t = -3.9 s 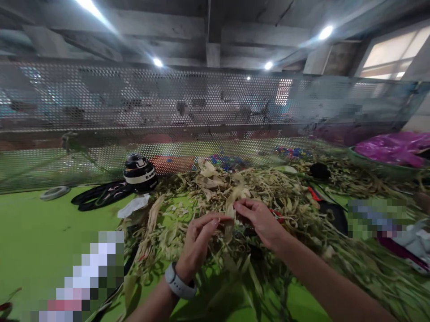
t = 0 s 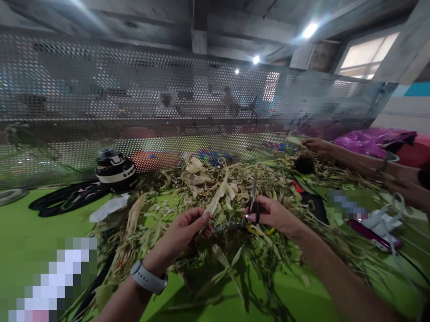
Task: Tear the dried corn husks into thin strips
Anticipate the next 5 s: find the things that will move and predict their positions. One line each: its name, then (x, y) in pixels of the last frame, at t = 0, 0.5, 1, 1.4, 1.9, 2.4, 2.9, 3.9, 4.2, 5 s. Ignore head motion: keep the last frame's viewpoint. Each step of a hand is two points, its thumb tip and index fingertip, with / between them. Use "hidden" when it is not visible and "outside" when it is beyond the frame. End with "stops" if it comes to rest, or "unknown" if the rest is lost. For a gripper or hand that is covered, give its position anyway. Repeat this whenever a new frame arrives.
pale dried corn husk strip: (218, 196) (219, 196) (237, 215) (234, 207) (216, 194) (214, 196) (221, 203) (205, 209) (198, 206) (196, 215)
black-handled scissors: (254, 202) (258, 200) (245, 213) (243, 209) (249, 216) (250, 215) (253, 211) (241, 215) (233, 228) (239, 219)
left hand: (214, 215)/(210, 224) (214, 216)/(210, 225) (232, 230)/(231, 240) (231, 228)/(227, 240) (212, 215)/(208, 224) (210, 214)/(206, 224) (214, 220)/(211, 233) (207, 211)/(208, 208) (201, 210)/(201, 207) (209, 216)/(209, 212)
right hand: (249, 218)/(248, 211) (251, 212)/(255, 203) (239, 237)/(241, 213) (239, 231)/(237, 219) (240, 226)/(247, 217) (243, 224)/(248, 219) (245, 220)/(253, 216) (237, 229)/(243, 223) (228, 247)/(236, 238) (230, 228)/(239, 227)

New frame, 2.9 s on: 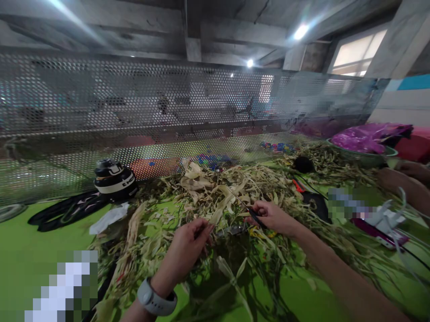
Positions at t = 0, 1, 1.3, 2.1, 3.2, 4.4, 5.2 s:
pale dried corn husk strip: (221, 207) (205, 215) (198, 213) (196, 221) (236, 239) (242, 248) (219, 218)
black-handled scissors: (253, 215) (243, 219) (236, 233) (238, 223) hidden hidden (235, 218)
left hand: (215, 225)/(212, 239) (207, 217)/(208, 214) (201, 216)/(201, 213) (209, 221)/(209, 217) (244, 252)/(233, 262) (249, 271)/(235, 285) (231, 235)/(230, 247)
right hand: (246, 224)/(254, 218) (238, 233)/(244, 227) (229, 253)/(237, 243) (231, 233)/(241, 232) (234, 228)/(235, 230) (242, 215)/(244, 222) (234, 250)/(228, 247)

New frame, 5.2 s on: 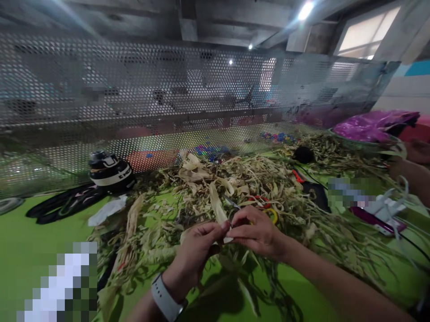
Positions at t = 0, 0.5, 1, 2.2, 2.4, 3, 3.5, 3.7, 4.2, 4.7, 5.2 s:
left hand: (230, 225)/(229, 237) (229, 226)/(231, 228) (229, 229)/(228, 224) (230, 224)/(227, 224) (229, 223)/(229, 225) (232, 231)/(227, 223) (232, 231)/(231, 230) (232, 232)/(228, 232) (228, 229)/(226, 225) (229, 232)/(229, 231) (230, 227)/(232, 230)
right hand: (233, 240)/(227, 238) (234, 233)/(229, 234) (235, 233)/(232, 233) (232, 230)/(234, 232) (231, 228)/(235, 223) (234, 219)/(235, 223) (235, 226)/(241, 235) (235, 225)/(240, 234) (243, 226)/(236, 218) (241, 229)/(236, 229) (241, 223)/(236, 223)

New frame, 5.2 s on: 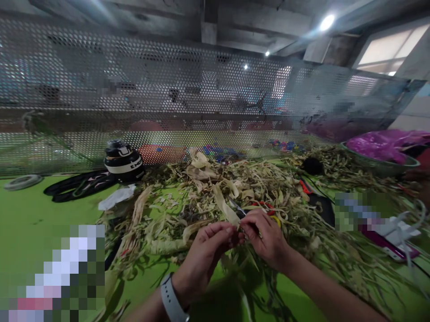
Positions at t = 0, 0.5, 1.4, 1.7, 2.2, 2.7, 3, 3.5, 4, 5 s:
pale dried corn husk strip: (226, 209) (229, 213) (231, 211) (230, 212) (229, 211) (230, 215) (230, 216) (229, 218) (237, 206) (231, 213)
left hand: (235, 228)/(237, 231) (238, 229)/(238, 235) (239, 231)/(231, 231) (235, 229)/(235, 230) (235, 229)/(235, 234) (240, 232)/(240, 239) (242, 235)/(238, 239) (236, 225)/(230, 232) (230, 223)/(228, 210) (235, 230)/(233, 232)
right hand: (246, 226)/(241, 225) (242, 224)/(244, 228) (241, 223)/(246, 235) (243, 225)/(249, 235) (245, 231)/(241, 231) (241, 228)/(243, 226) (241, 230)/(236, 218) (239, 230)/(236, 218) (245, 223)/(246, 217) (245, 233)/(237, 231)

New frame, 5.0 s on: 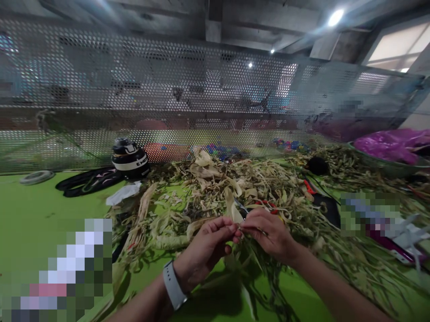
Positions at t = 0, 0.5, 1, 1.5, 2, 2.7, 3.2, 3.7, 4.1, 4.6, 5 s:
pale dried corn husk strip: (234, 211) (234, 215) (241, 219) (239, 222) (243, 226) (236, 213) (236, 216) (239, 217) (238, 216) (233, 212) (238, 222)
left hand: (238, 227)/(236, 229) (242, 228)/(241, 235) (249, 237)/(245, 246) (242, 234)/(242, 242) (247, 232)/(243, 241) (237, 226)/(236, 230) (238, 222)/(240, 231) (242, 226)/(241, 236) (242, 226)/(235, 233) (237, 220)/(232, 227) (240, 223)/(238, 228)
right hand: (247, 231)/(240, 229) (244, 226)/(244, 230) (241, 225)/(252, 240) (242, 223)/(247, 238) (243, 222)/(248, 239) (244, 231)/(238, 229) (242, 224)/(244, 226) (244, 218)/(247, 225) (240, 222)/(247, 238) (244, 230)/(238, 225) (246, 225)/(244, 228)

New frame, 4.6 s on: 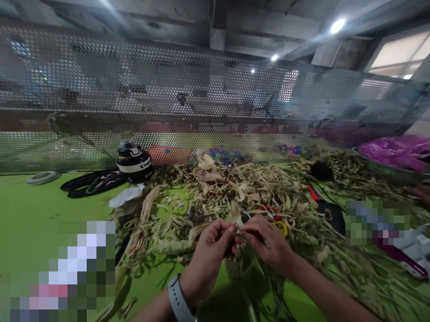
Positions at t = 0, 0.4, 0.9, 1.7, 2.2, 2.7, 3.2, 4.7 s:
pale dried corn husk strip: (236, 217) (241, 228) (238, 223) (240, 222) (240, 227) (242, 225) (242, 227) (239, 228)
left hand: (241, 226)/(234, 233) (243, 229)/(242, 234) (242, 229)/(240, 233) (244, 232)/(244, 237) (243, 231)/(243, 236) (244, 236)/(246, 244) (249, 238)/(246, 247) (242, 231)/(239, 234)
right hand: (247, 236)/(241, 230) (249, 231)/(247, 234) (248, 234)/(243, 223) (249, 227)/(247, 220) (248, 231)/(246, 233) (247, 230)/(248, 228) (245, 230)/(249, 236) (244, 233)/(247, 243)

